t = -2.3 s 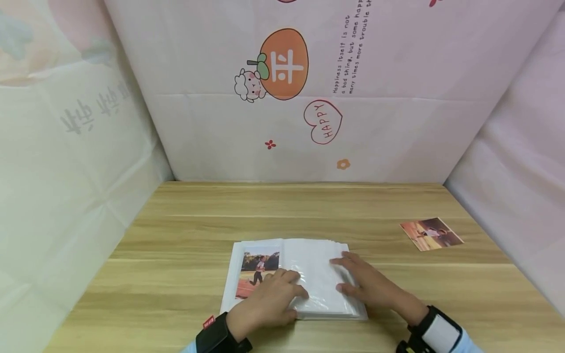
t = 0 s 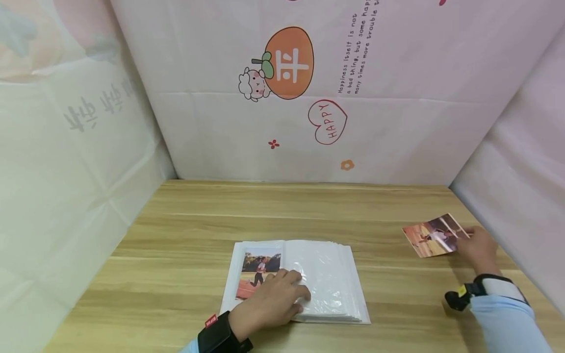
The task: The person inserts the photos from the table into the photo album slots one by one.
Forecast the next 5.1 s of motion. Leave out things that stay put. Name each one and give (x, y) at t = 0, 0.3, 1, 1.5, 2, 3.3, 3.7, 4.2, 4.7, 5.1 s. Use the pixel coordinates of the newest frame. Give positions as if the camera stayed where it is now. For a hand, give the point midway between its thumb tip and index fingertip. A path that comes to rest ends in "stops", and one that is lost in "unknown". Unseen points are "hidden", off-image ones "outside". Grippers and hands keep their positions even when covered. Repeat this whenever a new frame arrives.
photo of a running boy: (436, 236) (420, 228) (389, 210) (358, 210) (333, 213) (319, 215) (319, 221) stops

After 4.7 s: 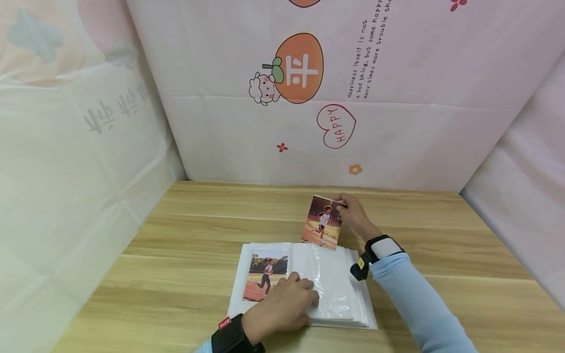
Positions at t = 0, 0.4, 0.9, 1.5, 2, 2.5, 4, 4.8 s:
photo of a running boy: (324, 223) (323, 223) (321, 227) (320, 238) (321, 247) (321, 255) (320, 273) (321, 274)
right hand: (342, 204) (342, 205) (337, 209) (334, 218) (331, 225) (330, 231) (328, 246) (348, 277)

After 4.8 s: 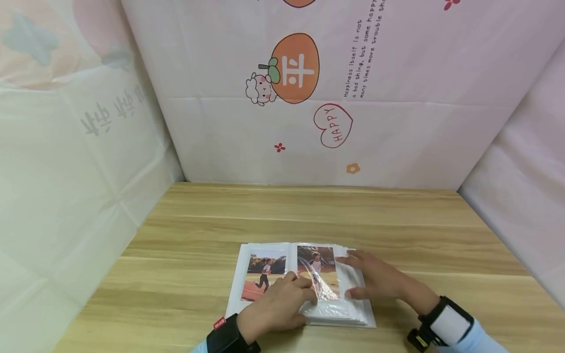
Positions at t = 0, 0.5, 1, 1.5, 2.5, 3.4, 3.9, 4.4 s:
left hand: (317, 313) (317, 313) (310, 292) (281, 246) (264, 246) (245, 245) (246, 241) (246, 240)
right hand: (346, 276) (348, 291) stops

